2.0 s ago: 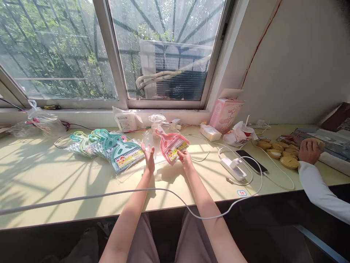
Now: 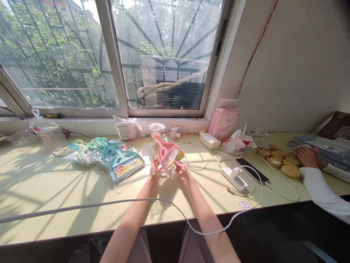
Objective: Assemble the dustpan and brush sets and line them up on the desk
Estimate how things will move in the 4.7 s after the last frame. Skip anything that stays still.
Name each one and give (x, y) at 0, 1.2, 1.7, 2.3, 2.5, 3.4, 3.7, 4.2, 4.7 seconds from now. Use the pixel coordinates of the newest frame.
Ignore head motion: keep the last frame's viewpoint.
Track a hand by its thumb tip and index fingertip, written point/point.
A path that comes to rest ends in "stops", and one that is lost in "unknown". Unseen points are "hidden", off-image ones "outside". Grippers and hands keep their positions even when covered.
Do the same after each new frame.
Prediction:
pink dustpan and brush set: (168, 155) (161, 161) (171, 156) (171, 155) (170, 155) (164, 159) (167, 164) (170, 163) (171, 157)
clear plastic bag: (168, 156) (161, 163) (171, 158) (171, 157) (170, 157) (165, 160) (167, 164) (170, 163) (171, 157)
right hand: (171, 159)/(173, 159) (163, 165)/(166, 165) (173, 160)/(175, 161) (173, 160)/(175, 160) (171, 159)/(174, 161) (179, 159)/(181, 153) (178, 161)/(182, 163) (179, 156)/(182, 160) (179, 159)/(180, 159)

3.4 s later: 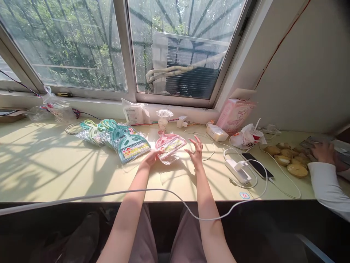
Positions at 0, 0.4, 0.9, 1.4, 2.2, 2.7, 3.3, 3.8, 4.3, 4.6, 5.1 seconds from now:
pink dustpan and brush set: (170, 145) (173, 150) (176, 150) (178, 144) (174, 141) (200, 146) (208, 149) stops
teal dustpan: (132, 145) (132, 145) (132, 145) (132, 145) (132, 145) (132, 145) (132, 145) (141, 138) (166, 137) (171, 140) (166, 148)
teal hand brush: (132, 146) (132, 146) (132, 146) (132, 146) (132, 146) (132, 146) (133, 146) (142, 140) (167, 138) (172, 141) (167, 148)
yellow printed label card: (135, 150) (135, 150) (135, 150) (135, 150) (135, 150) (135, 150) (135, 151) (143, 146) (170, 143) (175, 145) (172, 151)
clear plastic bag: (133, 150) (133, 150) (133, 150) (133, 150) (133, 150) (133, 150) (133, 150) (142, 143) (167, 141) (172, 143) (143, 139)
clear plastic bag: (170, 147) (173, 150) (176, 150) (178, 144) (174, 141) (200, 146) (208, 149) stops
left hand: (164, 152)/(165, 146) (166, 148)/(167, 146) (173, 158)/(172, 152) (173, 155)/(167, 138) (164, 143)/(163, 143) (158, 142)/(160, 144) (122, 150)/(116, 149) (130, 138)/(126, 138) (157, 136)/(153, 134) (162, 137)/(164, 140) (133, 130)/(137, 130)
right hand: (184, 147)/(187, 142) (184, 149)/(188, 151) (185, 144)/(187, 148) (184, 147)/(185, 147) (177, 149)/(179, 148) (202, 149)/(203, 148) (200, 148)/(208, 141) (179, 151)/(174, 147) (171, 146)/(172, 150) (175, 144)/(178, 148) (173, 150)/(176, 150)

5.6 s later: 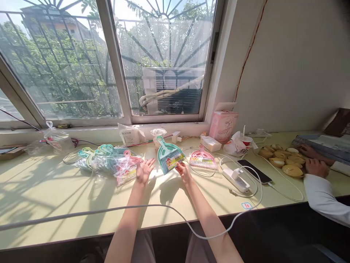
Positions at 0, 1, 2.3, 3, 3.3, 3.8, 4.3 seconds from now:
teal dustpan: (170, 156) (171, 162) hidden (169, 168) stops
teal hand brush: (170, 156) (171, 164) (190, 187) (182, 181) (171, 169) stops
right hand: (174, 161)/(176, 162) (175, 160)/(174, 161) (191, 175)/(192, 179) (182, 169)/(184, 169) (175, 158)/(176, 157) unknown

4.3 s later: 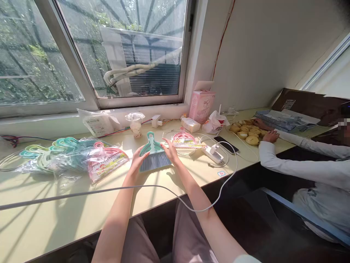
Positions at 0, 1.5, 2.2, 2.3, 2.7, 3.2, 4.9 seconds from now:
teal dustpan: (153, 154) (153, 155) (152, 153) (153, 153) (153, 153) (152, 149) (152, 162)
clear plastic bag: (71, 167) (71, 167) (71, 167) (71, 167) (71, 167) (71, 167) (127, 153)
left hand: (152, 151)/(147, 148) (150, 153)/(147, 153) (151, 154)/(147, 150) (152, 155)/(148, 150) (151, 158)/(148, 150) (151, 154)/(144, 147) (122, 157)/(127, 158)

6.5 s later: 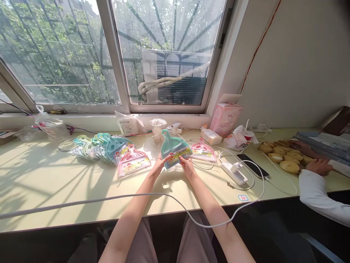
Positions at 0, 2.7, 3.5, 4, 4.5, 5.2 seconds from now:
teal dustpan: (174, 149) (167, 160) (170, 161) (173, 159) (171, 156) (172, 160)
teal hand brush: (174, 150) (167, 161) (171, 163) (174, 161) (172, 157) (173, 162)
yellow printed label card: (177, 155) (171, 167) (172, 167) (175, 165) stops
clear plastic bag: (174, 148) (168, 159) (171, 160) (174, 158) (172, 154) (174, 159)
left hand: (172, 155)/(169, 148) (168, 152)/(171, 151) (174, 151)/(178, 152) (178, 149)/(181, 151) unknown
right hand: (177, 155)/(180, 152) (175, 157)/(176, 158) (178, 154)/(179, 157) (180, 151)/(183, 157) stops

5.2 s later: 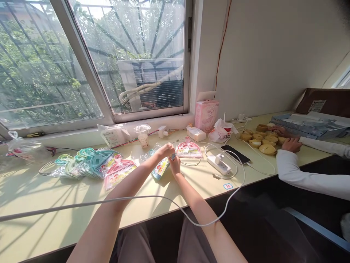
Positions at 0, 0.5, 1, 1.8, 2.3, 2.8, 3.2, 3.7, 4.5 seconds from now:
teal dustpan: (159, 164) (166, 153) (167, 151) (169, 149) (171, 150) (167, 149) (168, 150) (164, 151) (165, 151)
teal hand brush: (160, 165) (166, 154) (168, 151) (169, 149) (172, 150) (168, 150) (169, 151) (165, 151) (165, 152)
yellow printed label card: (162, 167) (169, 160) (175, 152) (173, 157) (174, 156) (171, 156) (171, 156) (168, 156) (168, 156)
clear plastic bag: (159, 162) (165, 151) (167, 149) (169, 148) (171, 149) (167, 149) (168, 149) (164, 150) (164, 150)
left hand: (168, 150)/(171, 156) (180, 151)/(183, 153) (175, 152)/(177, 147) (170, 160)/(173, 154) (165, 157)/(159, 153) (161, 153)/(160, 154) (167, 157)/(166, 157) (162, 154)/(157, 153) unknown

